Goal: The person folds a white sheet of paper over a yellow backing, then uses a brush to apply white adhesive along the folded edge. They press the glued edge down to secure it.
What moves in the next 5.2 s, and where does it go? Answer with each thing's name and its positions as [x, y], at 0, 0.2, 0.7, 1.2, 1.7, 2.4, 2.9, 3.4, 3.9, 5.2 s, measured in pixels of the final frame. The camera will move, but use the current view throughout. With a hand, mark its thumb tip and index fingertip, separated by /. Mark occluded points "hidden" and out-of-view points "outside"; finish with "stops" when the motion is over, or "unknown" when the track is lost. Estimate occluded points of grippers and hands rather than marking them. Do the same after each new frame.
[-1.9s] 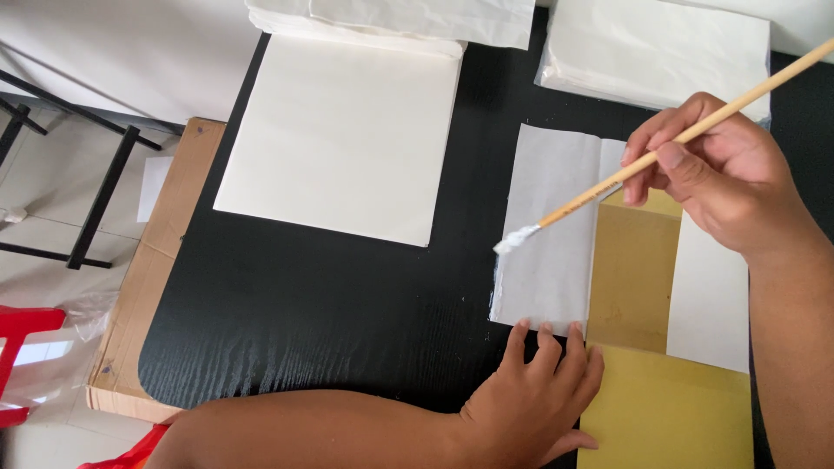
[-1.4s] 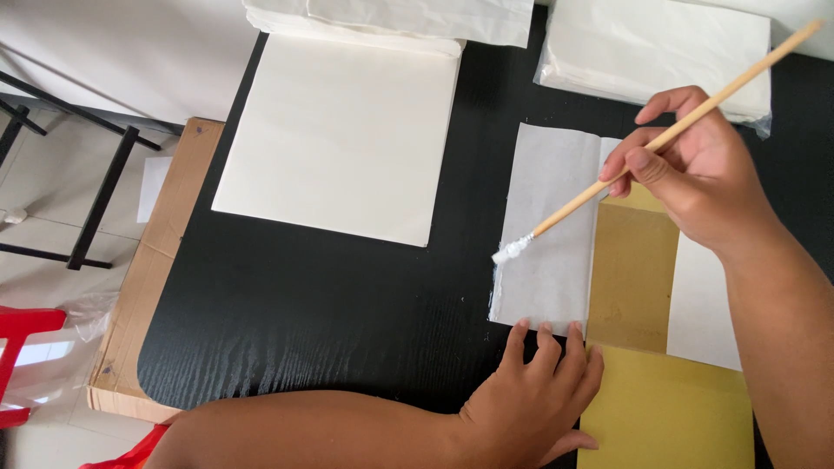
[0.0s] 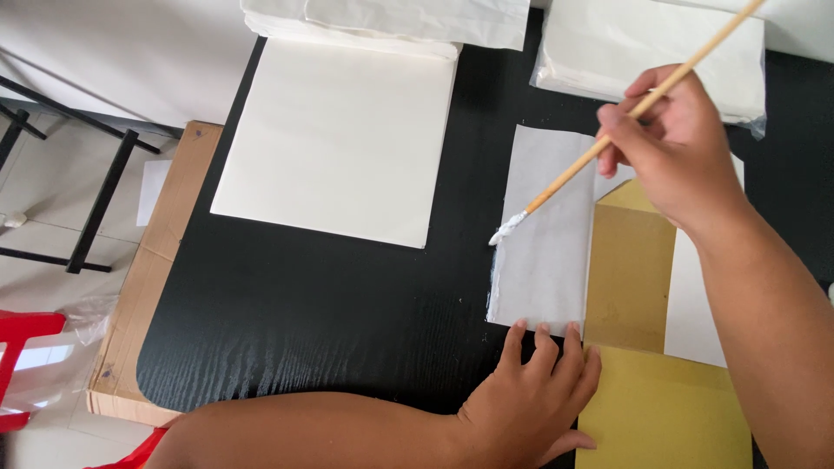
wooden glue brush: [635, 115] [616, 114] [633, 99] [635, 98] [654, 93] [667, 98] [664, 95] [642, 88] [604, 91] [622, 61]
right hand: [606, 111]/[629, 99] [593, 107]/[615, 100] [613, 84]/[640, 77] [622, 77]/[651, 67] [642, 76]/[671, 56] [641, 107]/[674, 69] [636, 102]/[674, 64] [641, 64]/[672, 58] [601, 57]/[633, 58] [626, 27]/[657, 26]

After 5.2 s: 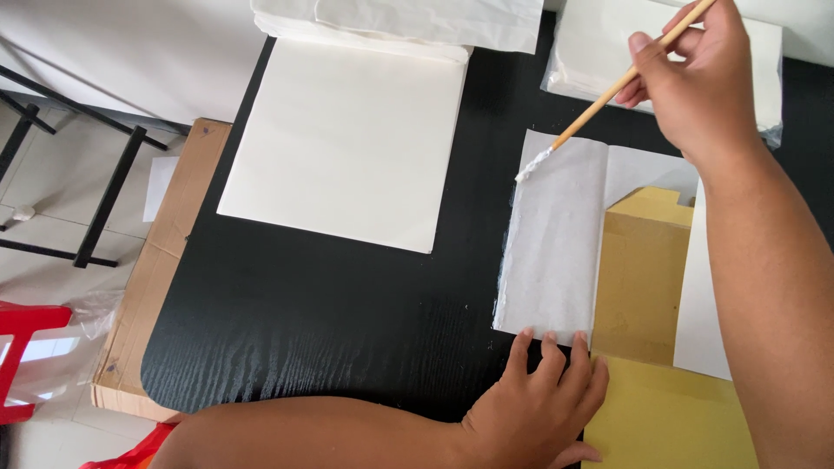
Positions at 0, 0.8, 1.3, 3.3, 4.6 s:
wooden glue brush: [639, 68] [654, 64] [713, 111] outside outside
left hand: [595, 460]/[598, 360] [599, 458]/[600, 359] [599, 460]/[600, 359] [603, 459]/[613, 368] [594, 462]/[609, 369]
right hand: [643, 33]/[675, 32] [663, 42]/[688, 20] [662, 107]/[690, 105] outside outside

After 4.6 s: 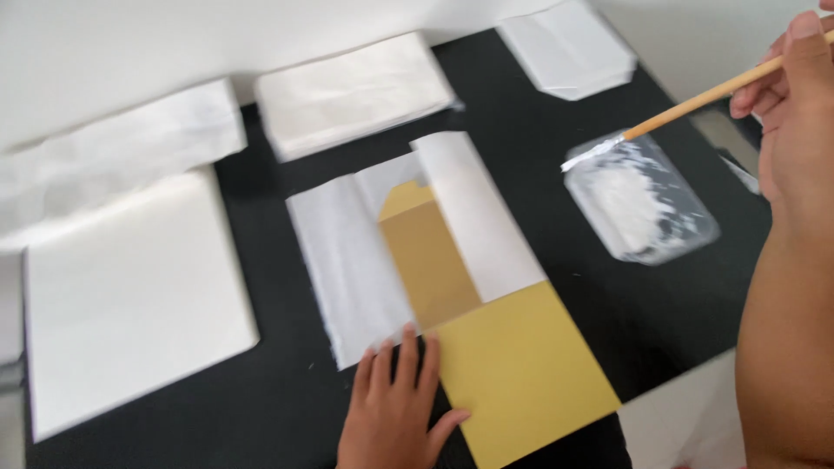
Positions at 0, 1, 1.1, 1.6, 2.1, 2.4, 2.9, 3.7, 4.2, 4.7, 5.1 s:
wooden glue brush: [719, 91] [310, 155] [310, 152] [313, 144] [301, 139] [298, 135] [286, 120] [287, 124] [297, 130] [292, 119] [294, 111]
left hand: [471, 416]/[432, 339] [460, 414]/[411, 340] stops
right hand: [799, 27]/[770, 57] [290, 150]/[301, 128] [292, 147]/[301, 126] [293, 138]/[304, 116] [282, 130]/[294, 109] [279, 123]/[291, 103] [273, 114]/[278, 94] [268, 114]/[275, 89] [290, 124]/[282, 102] [283, 117]/[278, 98] [284, 107]/[285, 93]

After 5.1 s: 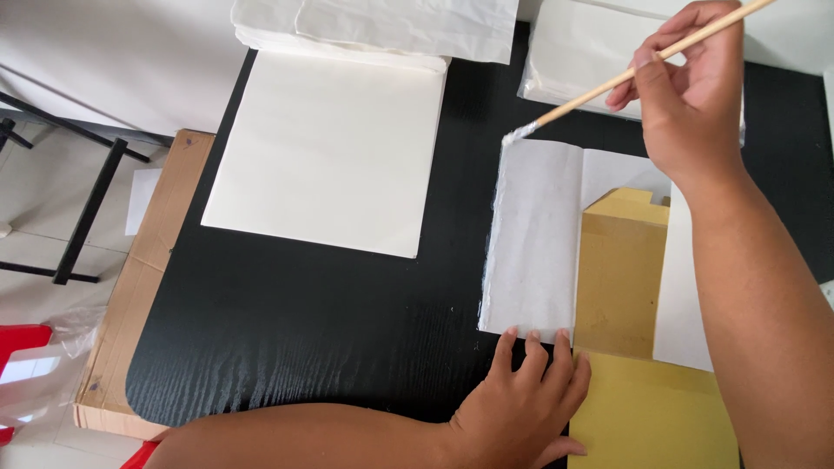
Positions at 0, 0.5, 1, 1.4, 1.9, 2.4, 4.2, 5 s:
wooden glue brush: [654, 59] [646, 66] [645, 45] [646, 50] [639, 63] [624, 88] hidden outside
left hand: [583, 455]/[582, 357] [583, 454]/[583, 356] [582, 454]/[583, 356] [584, 455]/[583, 357] [586, 455]/[583, 357] [584, 456]/[584, 356] [585, 456]/[595, 363] [588, 463]/[595, 368]
right hand: [643, 48]/[668, 34] [655, 32]/[680, 28] [647, 14]/[671, 21] [646, 21]/[668, 27] [642, 28]/[666, 33] [624, 58]/[649, 53] unknown

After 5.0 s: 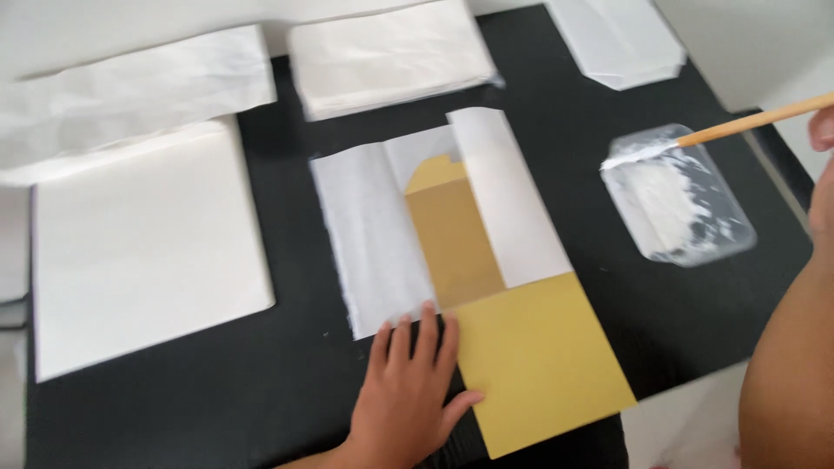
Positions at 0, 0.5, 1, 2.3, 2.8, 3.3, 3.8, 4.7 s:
wooden glue brush: [762, 117] [387, 113] [347, 113] [341, 101] [334, 69] [329, 93] [331, 187] [336, 166]
left hand: [486, 399]/[453, 318] [477, 393]/[436, 316] stops
right hand: outside/[822, 134] [363, 113]/[378, 101] [333, 106]/[348, 98] [331, 86]/[348, 79] [328, 46]/[343, 43] [321, 68]/[339, 61] [320, 195]/[327, 182] [332, 174]/[338, 164]

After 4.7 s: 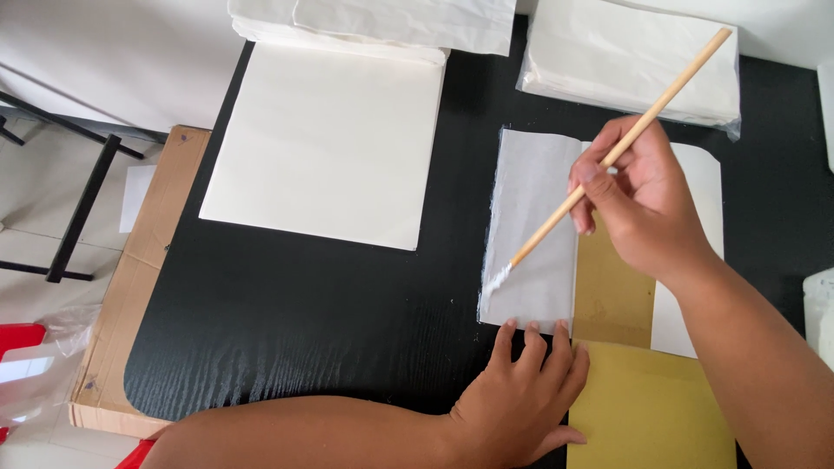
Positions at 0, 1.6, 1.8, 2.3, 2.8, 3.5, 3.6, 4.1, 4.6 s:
wooden glue brush: [607, 160] outside outside outside outside stops
left hand: [584, 441]/[580, 344] [606, 447]/[598, 357] [591, 435]/[590, 353] [596, 433]/[593, 355] [609, 441]/[603, 354] [616, 438]/[598, 354] [618, 438]/[600, 354] [625, 449]/[591, 369] outside/[604, 380]
right hand: [581, 164]/[594, 157] outside outside outside unknown

